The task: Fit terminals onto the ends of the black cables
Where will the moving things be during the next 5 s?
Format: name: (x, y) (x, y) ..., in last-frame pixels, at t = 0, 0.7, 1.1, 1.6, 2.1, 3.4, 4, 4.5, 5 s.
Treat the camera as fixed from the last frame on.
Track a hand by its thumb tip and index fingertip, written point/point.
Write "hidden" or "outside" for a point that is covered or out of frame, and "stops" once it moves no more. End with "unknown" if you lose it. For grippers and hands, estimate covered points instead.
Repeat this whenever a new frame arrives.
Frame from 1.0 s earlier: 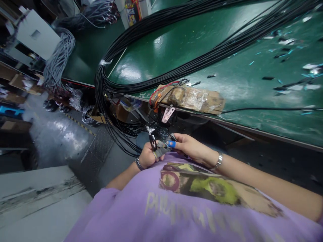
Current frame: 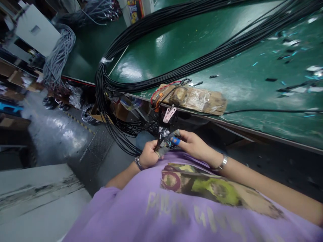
bunch of black cable ends: (160, 141) (161, 140) (160, 139) (158, 136) (160, 138) (166, 136) (160, 137) (155, 139) (160, 139)
left hand: (174, 151)/(165, 152) (175, 152)/(166, 153) (174, 149)/(164, 152) (170, 144)/(164, 147) (172, 149)/(164, 150) (174, 147)/(162, 149) (174, 149)/(161, 151) (170, 148)/(162, 150) (173, 149)/(169, 148)
right hand: (170, 140)/(172, 143) (170, 141)/(175, 144) (168, 142)/(174, 145) (175, 149)/(172, 150) (173, 148)/(176, 149) (172, 143)/(180, 144) (173, 136)/(179, 140) (168, 143)/(173, 143) (169, 143)/(175, 146)

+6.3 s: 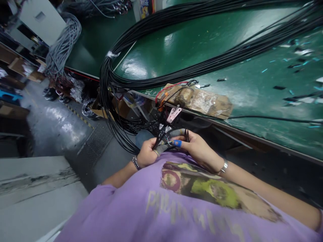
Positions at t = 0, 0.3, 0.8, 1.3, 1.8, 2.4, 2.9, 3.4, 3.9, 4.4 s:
bunch of black cable ends: (159, 138) (160, 139) (161, 142) (160, 141) (159, 141) (160, 143) (157, 136) (160, 134) (154, 132) (152, 132)
small black snips: (186, 136) (185, 136) (180, 139) (181, 137) (184, 138) (178, 141) (185, 139) (188, 136) (183, 138) (178, 140)
left hand: (172, 150)/(166, 149) (173, 150)/(166, 149) (174, 156)/(168, 156) (173, 156)/(168, 155) (174, 151)/(169, 151) (175, 160)/(168, 158) (171, 148)/(163, 150) (171, 147)/(163, 150) (166, 142)/(161, 146) (159, 145)/(161, 146)
right hand: (170, 142)/(173, 135) (171, 144)/(173, 136) (175, 149)/(173, 145) (170, 142)/(174, 140) (171, 143)/(177, 145) (172, 152)/(175, 152) (172, 145)/(171, 142) (176, 139)/(173, 136) (167, 142)/(167, 143) (167, 147)/(166, 141)

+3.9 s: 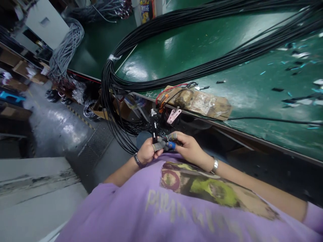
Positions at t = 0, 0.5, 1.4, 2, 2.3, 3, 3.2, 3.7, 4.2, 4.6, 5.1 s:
bunch of black cable ends: (154, 132) (152, 133) (156, 137) (159, 133) (148, 128) (151, 117) (152, 116) (152, 129) (158, 135) (157, 132) (167, 144)
small black snips: (184, 139) (179, 140) hidden hidden (188, 125) (180, 120) (179, 121) (182, 134) (182, 139) hidden hidden
left hand: (167, 142)/(162, 147) (160, 146)/(161, 147) (172, 152)/(166, 150) (172, 153)/(164, 149) (162, 139)/(160, 139) (167, 125)/(161, 126) (167, 125)/(162, 126) (170, 140)/(163, 139) (173, 146)/(166, 146) (166, 142)/(169, 145) (173, 158)/(173, 159)
right hand: (167, 143)/(168, 144) (168, 148)/(167, 142) (170, 149)/(176, 149) (168, 146)/(170, 142) (175, 124)/(177, 129) (172, 110)/(173, 119) (177, 109)/(171, 120) (170, 140)/(171, 139) (173, 150)/(176, 146) (176, 142)/(179, 144) (168, 143)/(171, 144)

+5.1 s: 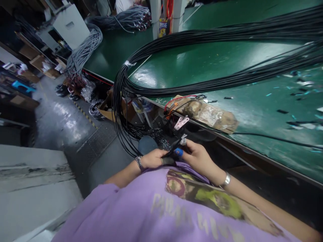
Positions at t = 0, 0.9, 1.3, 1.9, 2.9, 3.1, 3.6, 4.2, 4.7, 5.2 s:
bunch of black cable ends: (172, 149) (171, 153) (178, 162) (180, 167) (157, 146) (160, 146) (164, 141) (170, 145) (162, 139) (166, 141)
left hand: (177, 164)/(176, 166) (172, 157)/(169, 160) (169, 163)/(172, 162) (169, 161)/(171, 160) (168, 157)/(161, 156) (174, 161)/(165, 159) (177, 151)/(167, 155) (180, 155)/(172, 155) (177, 148)/(166, 153) (179, 155)/(168, 156)
right hand: (173, 148)/(175, 150) (180, 162)/(177, 166) (183, 161)/(175, 161) (181, 162)/(176, 164) (173, 154)/(171, 153) (171, 155)/(174, 156) (177, 145)/(177, 147) (177, 153)/(184, 158) (175, 146)/(176, 140) (177, 142)/(176, 141)

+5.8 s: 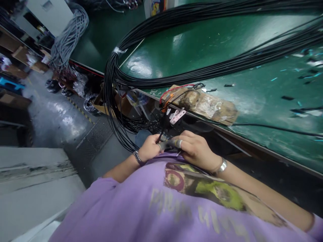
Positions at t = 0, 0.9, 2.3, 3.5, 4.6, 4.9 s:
bunch of black cable ends: (161, 136) (156, 135) (167, 140) (157, 136) (158, 137) (172, 155)
left hand: (172, 145)/(164, 147) (171, 142)/(162, 145) (169, 148)/(166, 150) (172, 146)/(162, 150) (173, 151)/(164, 152) (174, 161)/(162, 160)
right hand: (180, 146)/(170, 150) (168, 141)/(172, 142) (182, 148)/(176, 148) (176, 147)/(169, 141) (169, 146)/(170, 139) (171, 143)/(177, 140)

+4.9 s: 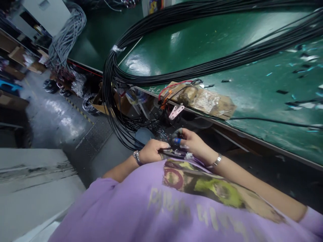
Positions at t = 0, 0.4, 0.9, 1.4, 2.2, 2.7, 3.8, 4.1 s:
bunch of black cable ends: (172, 151) (169, 140) (169, 140) (161, 137) (159, 137) (165, 138) (170, 142) (168, 142)
small black snips: (182, 134) (187, 133) (184, 136) (181, 139) (182, 142) (186, 136) (184, 132) (184, 131)
left hand: (174, 157)/(162, 156) (170, 148)/(164, 149) (167, 146)/(163, 148) (175, 144)/(165, 147) (172, 154)/(165, 153) (174, 153)/(164, 150) (172, 154)/(165, 154) (172, 150)/(164, 151)
right hand: (171, 139)/(176, 137) (175, 137)/(180, 140) (170, 143)/(175, 143) (170, 145)/(175, 145) (169, 149)/(173, 151) (174, 144)/(177, 144) (172, 148)/(171, 144) (171, 139)/(178, 137)

